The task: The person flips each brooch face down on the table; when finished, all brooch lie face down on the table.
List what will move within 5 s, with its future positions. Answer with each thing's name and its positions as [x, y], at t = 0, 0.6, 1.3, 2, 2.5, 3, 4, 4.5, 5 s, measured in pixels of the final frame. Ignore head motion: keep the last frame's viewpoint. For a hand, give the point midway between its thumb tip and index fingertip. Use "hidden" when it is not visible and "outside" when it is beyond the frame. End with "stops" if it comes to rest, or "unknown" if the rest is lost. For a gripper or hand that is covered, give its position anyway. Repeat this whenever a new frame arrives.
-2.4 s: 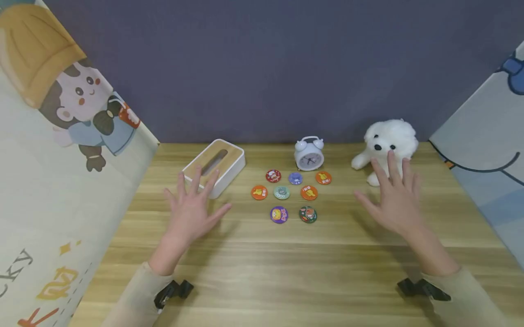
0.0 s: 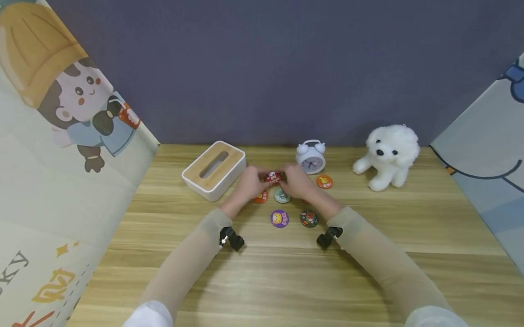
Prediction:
dark red round brooch: [273, 177] [273, 165] [273, 160] [274, 163] [274, 170] [274, 177] stops
left hand: [275, 179] [272, 164] [272, 159] [274, 165] [274, 172] [276, 179] [267, 185] [260, 198] [260, 187]
right hand: [280, 178] [281, 167] [281, 162] [281, 162] [280, 171] [279, 179] [271, 189] [264, 199] [267, 189]

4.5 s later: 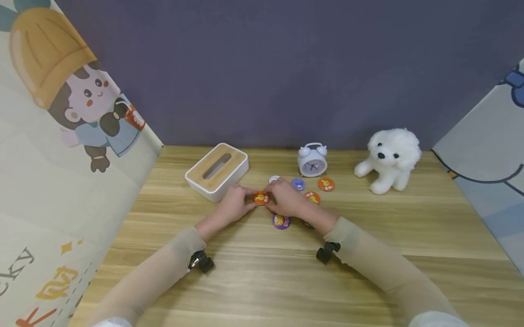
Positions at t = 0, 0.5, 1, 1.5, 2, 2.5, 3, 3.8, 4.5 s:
orange round brooch: [261, 198] [263, 188] [263, 179] [265, 180] [264, 186] [264, 192] [264, 196] stops
pale green round brooch: [284, 198] [284, 198] [284, 198] [284, 198] [284, 198] [284, 198] [284, 198] [284, 198] [278, 184]
left hand: [262, 199] [262, 188] [261, 179] [262, 182] [263, 189] [264, 195] [264, 199] [263, 203] [284, 186]
right hand: [266, 201] [268, 191] [270, 179] [270, 176] [268, 187] [266, 195] [267, 198] [281, 202] [290, 185]

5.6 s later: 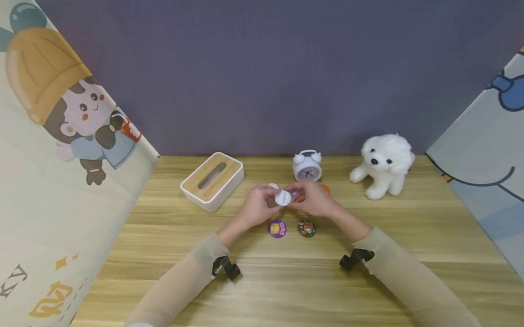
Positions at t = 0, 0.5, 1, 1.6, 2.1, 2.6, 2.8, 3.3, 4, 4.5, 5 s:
purple round brooch: [278, 229] [278, 229] [278, 229] [278, 229] [275, 227] [270, 213] [270, 209] [270, 208] [271, 216] [271, 220] [270, 223]
left hand: [284, 201] [284, 210] [282, 210] [271, 237] [274, 229] [269, 210] [271, 210] [270, 210] [272, 218] [272, 223] [273, 227]
right hand: [289, 200] [286, 208] [288, 209] [283, 233] [280, 231] [276, 218] [278, 214] [278, 206] [274, 218] [273, 223] [273, 226]

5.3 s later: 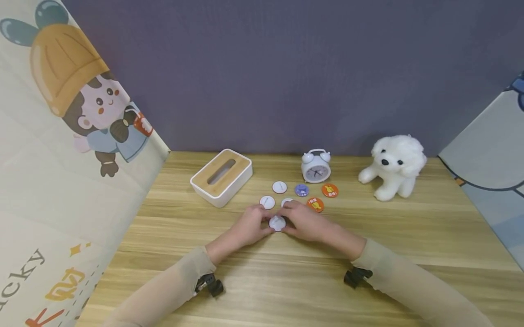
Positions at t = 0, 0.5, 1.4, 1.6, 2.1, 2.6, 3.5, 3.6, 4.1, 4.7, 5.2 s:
small blue round brooch: [301, 190] [301, 190] [301, 189] [301, 185] [299, 179] [298, 176] [300, 184] [300, 185] [300, 189] stops
left hand: [279, 227] [286, 195] [303, 191] [302, 186] [298, 180] [299, 176] [302, 185] [303, 185] [303, 191] [305, 192] [308, 192]
right hand: [280, 225] [310, 186] [308, 190] [309, 186] [306, 182] [306, 180] [309, 181] [309, 183] [307, 190] [310, 191] [319, 196]

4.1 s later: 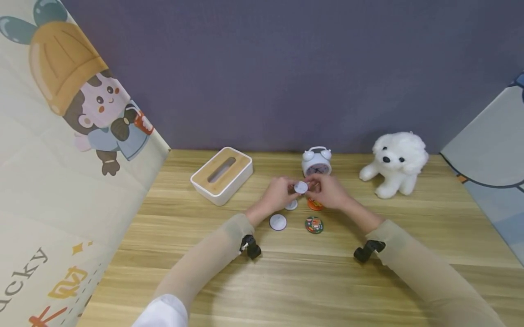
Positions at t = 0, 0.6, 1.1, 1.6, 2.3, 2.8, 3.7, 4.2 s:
orange round brooch: [315, 204] [315, 204] [315, 204] [315, 204] [314, 190] [317, 175] [315, 185] [313, 190]
left hand: [304, 189] [306, 190] [309, 190] [316, 207] [315, 190] [313, 175] [317, 188] [315, 193]
right hand: [308, 188] [311, 189] [320, 194] [324, 206] [322, 194] [327, 177] [326, 180] [320, 191]

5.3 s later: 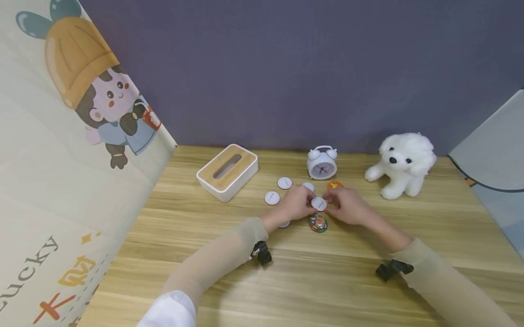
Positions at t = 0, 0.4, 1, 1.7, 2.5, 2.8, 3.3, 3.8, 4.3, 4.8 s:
dark green round brooch: [318, 223] [318, 223] [319, 221] [319, 239] [319, 206] [318, 199] [317, 206] [312, 219] stops
left hand: [320, 207] [316, 215] [320, 222] [317, 236] [321, 203] [321, 200] [318, 209] [315, 225] [312, 211] [329, 190]
right hand: [327, 205] [332, 217] [326, 225] [334, 236] [325, 213] [329, 206] [325, 209] [317, 223] [329, 209] [343, 188]

